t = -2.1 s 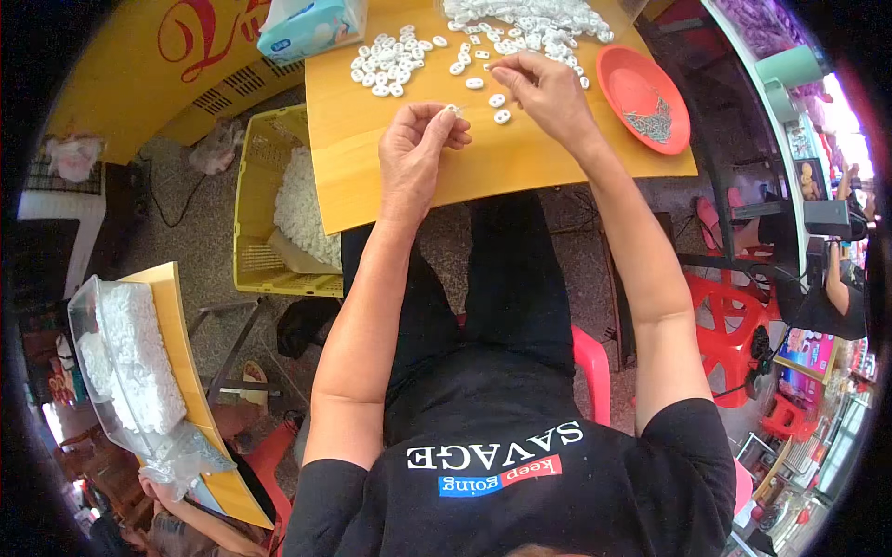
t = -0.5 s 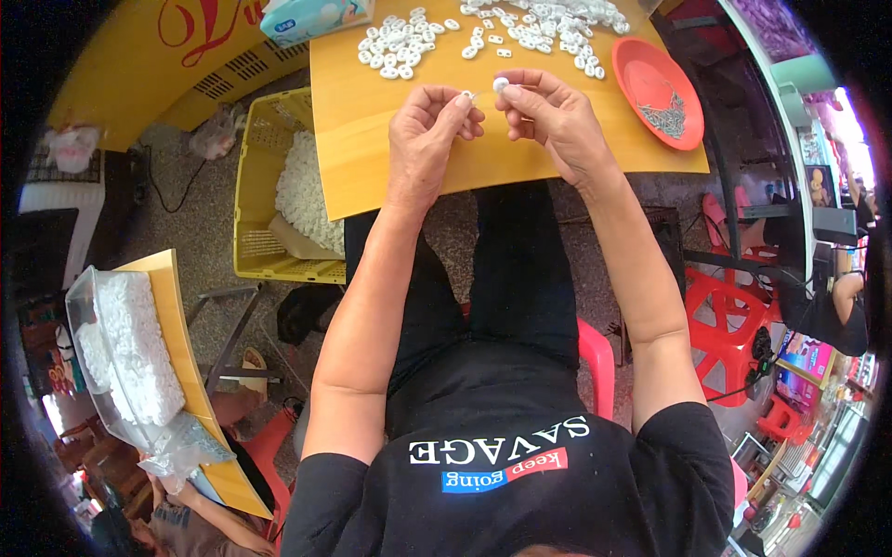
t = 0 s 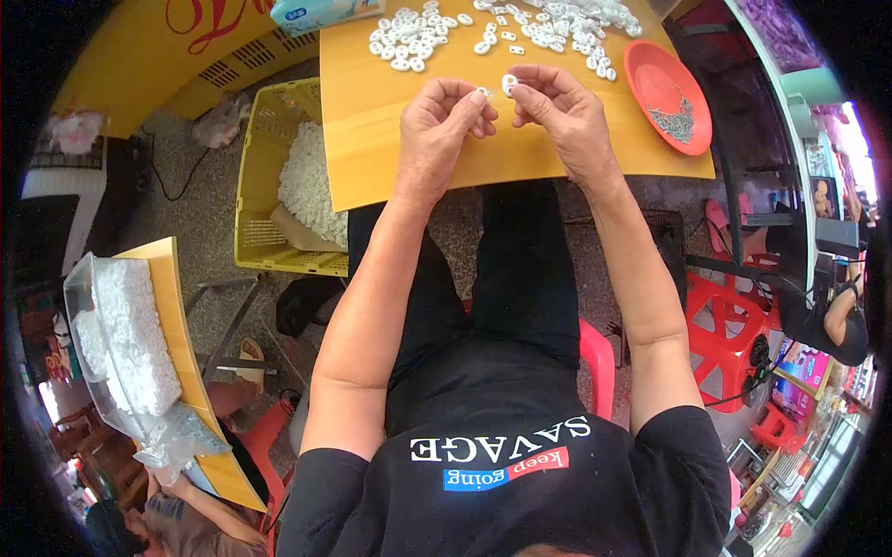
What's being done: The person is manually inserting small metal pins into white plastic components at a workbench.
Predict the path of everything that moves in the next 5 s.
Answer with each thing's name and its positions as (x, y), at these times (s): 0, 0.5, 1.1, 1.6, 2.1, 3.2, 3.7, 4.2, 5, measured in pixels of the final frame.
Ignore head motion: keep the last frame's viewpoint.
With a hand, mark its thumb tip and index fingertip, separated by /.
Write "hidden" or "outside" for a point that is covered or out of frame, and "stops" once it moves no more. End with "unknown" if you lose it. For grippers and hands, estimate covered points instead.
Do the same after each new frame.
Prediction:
white oval plastic shell: (510, 85) (503, 88) (506, 86) (496, 79) (501, 80) (503, 87) (506, 103) (506, 91) (475, 82)
right hand: (518, 91)/(509, 75) (515, 92)/(503, 75) (518, 90)/(508, 81) (511, 84)/(503, 76) (514, 83)/(512, 82) (520, 87)/(509, 84) (518, 95)/(507, 85) (518, 88)/(511, 76) (486, 86)/(483, 81)

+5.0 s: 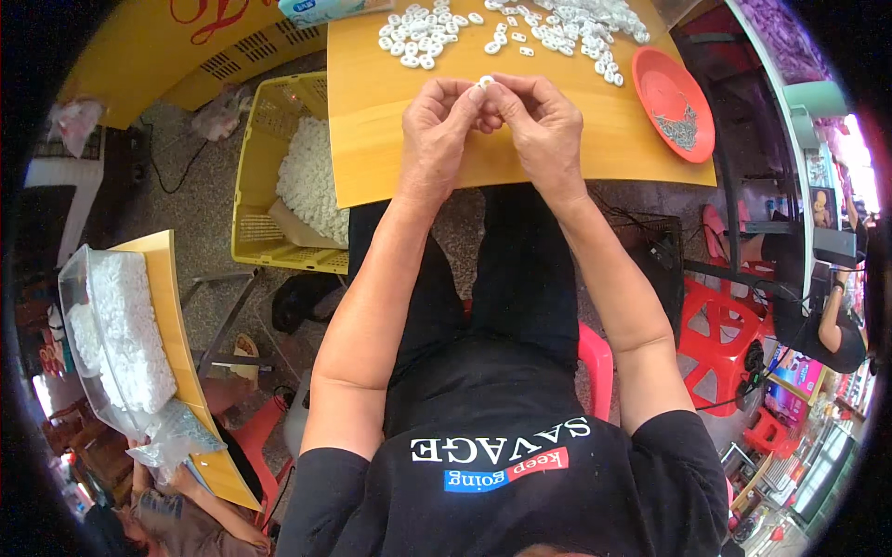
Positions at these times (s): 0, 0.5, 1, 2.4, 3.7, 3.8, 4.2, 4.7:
white oval plastic shell: (485, 82) (503, 93) (471, 112) hidden hidden hidden hidden hidden
small white plastic insert: (481, 86) (498, 96) hidden hidden hidden hidden hidden hidden
small white plastic insert: (527, 52) (527, 52) (527, 52) (508, 91) (493, 103) (495, 103) (485, 94) (499, 94)
left hand: (480, 88)/(482, 90) (489, 94)/(501, 85) (467, 116)/(484, 105) (502, 106)/(501, 85) (493, 104)/(493, 97) (493, 104)/(493, 97) (487, 97)/(486, 92) (499, 97)/(499, 96)
right hand: (496, 87)/(493, 81) (527, 91)/(519, 72) (500, 118)/(490, 83) (519, 85)/(515, 97) (674, 89)/(676, 87) (675, 88)/(677, 86) (678, 77)/(680, 71) (534, 86)/(527, 85)

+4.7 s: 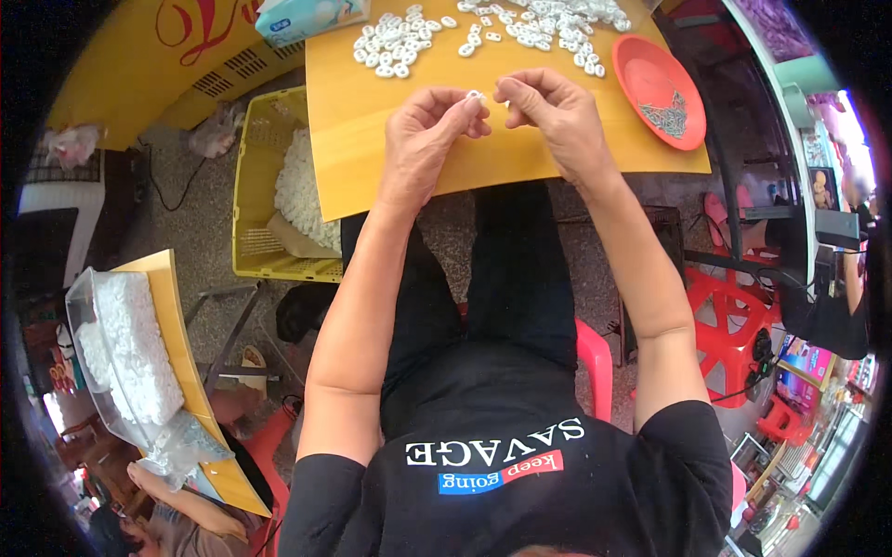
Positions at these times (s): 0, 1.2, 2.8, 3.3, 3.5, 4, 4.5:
white oval plastic shell: (508, 84) (508, 84) (508, 84) (492, 72) (482, 81) (487, 82) (485, 91)
right hand: (508, 85)/(502, 85) (486, 89)/(483, 94) (530, 72)/(531, 65) (503, 74)/(496, 70) (500, 81)/(487, 79) stops

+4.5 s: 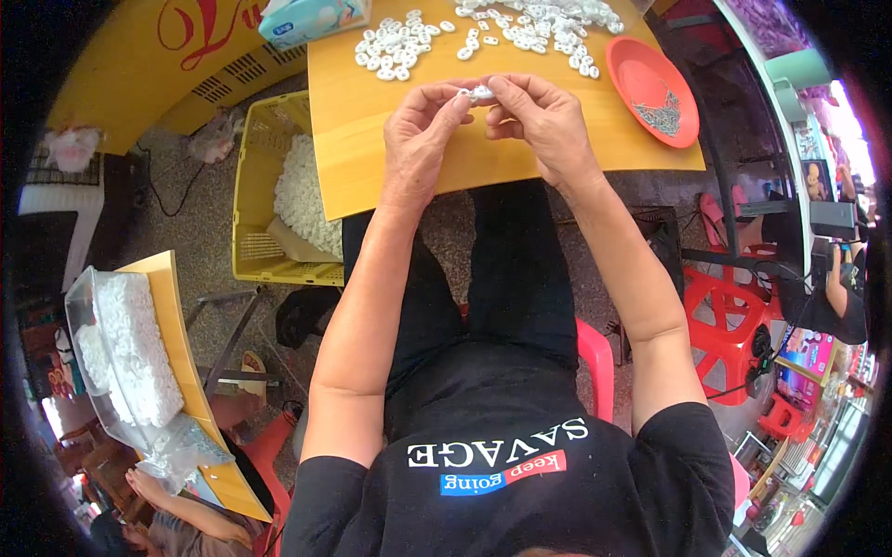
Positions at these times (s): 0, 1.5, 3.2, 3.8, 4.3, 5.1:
white oval plastic shell: (482, 92) (471, 90) (281, 145) hidden hidden hidden
small white plastic insert: (491, 40) (491, 40) (491, 40) (491, 40) (482, 50) (466, 71)
left hand: (463, 97)/(463, 91) (468, 98)/(467, 100) (300, 161)/(280, 136) (432, 100)/(435, 88) (461, 91)/(461, 81) (461, 88)/(455, 67)
right hand: (496, 86)/(484, 79) (483, 98)/(479, 87) (500, 98)/(495, 87) (509, 88)/(511, 82) (492, 39)/(495, 33) (473, 73)/(462, 72)

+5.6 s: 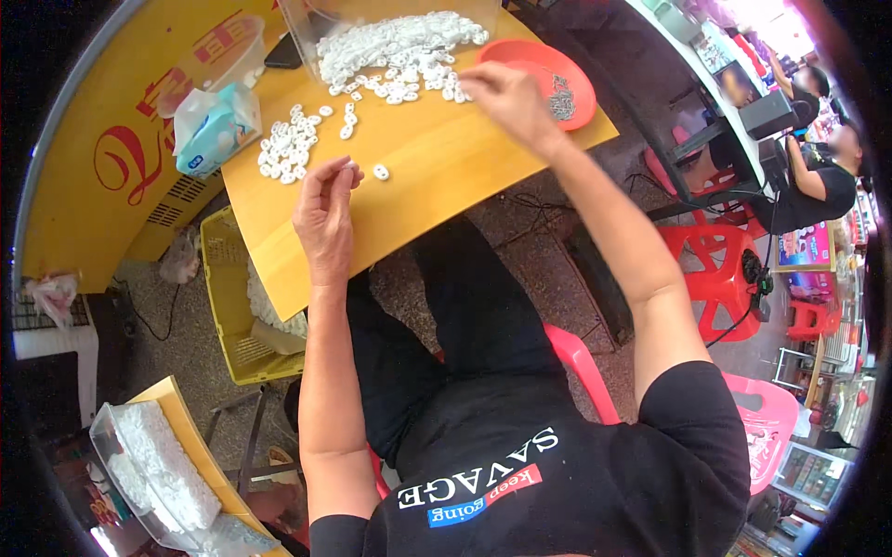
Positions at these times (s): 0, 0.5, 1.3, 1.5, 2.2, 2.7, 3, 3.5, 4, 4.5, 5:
white oval plastic shell: (350, 118) (350, 118) (350, 118) (350, 118) (350, 118) (350, 118) (350, 118) (350, 118) (350, 118) (359, 122) (369, 126)
left hand: (347, 173)/(347, 161) (355, 172)/(353, 163) (350, 166)/(350, 157) (354, 167)/(358, 162) (365, 169)/(367, 166) (367, 168)/(369, 167) (352, 168)/(358, 167) (351, 166)/(354, 166) (348, 165)/(347, 164) stops
right hand: (464, 86)/(461, 80) (526, 74)/(526, 68) (395, 133)/(386, 127) (371, 141)/(368, 141) (370, 151)/(372, 155) (371, 158)/(374, 160) (364, 156)/(372, 158) (362, 153)/(371, 160) (356, 135)/(365, 138) (357, 113)/(371, 103) (377, 125)/(370, 121)

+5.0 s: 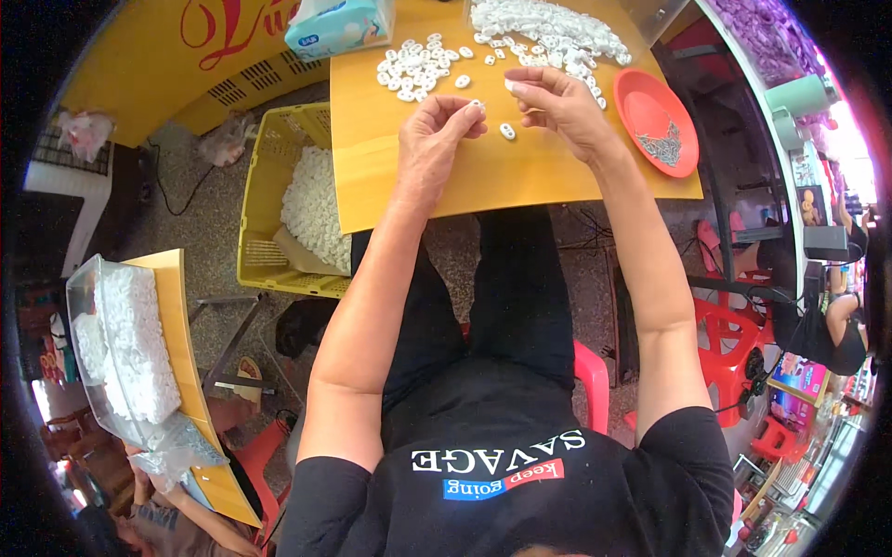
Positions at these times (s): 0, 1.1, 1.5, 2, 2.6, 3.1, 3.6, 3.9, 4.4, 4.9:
white oval plastic shell: (510, 85) (501, 98) (499, 98) (497, 98) (486, 103) (492, 102) (477, 121) (465, 135) (454, 127) (453, 134)
left hand: (476, 107)/(475, 105) (478, 108)/(479, 109) (480, 109)/(479, 111) (480, 110)/(478, 112) (477, 110)/(478, 111) (481, 112)/(482, 111) (473, 123)/(505, 117) (455, 141)/(489, 131) (441, 128)/(480, 125) (434, 133)/(470, 118)
right hand: (519, 88)/(509, 81) (510, 101)/(499, 89) (506, 104)/(495, 89) (507, 102)/(495, 89) (493, 109)/(485, 95) (500, 107)/(491, 91) (497, 130)/(501, 79) (486, 149)/(490, 86) (472, 139)/(472, 89) (487, 116)/(473, 132)

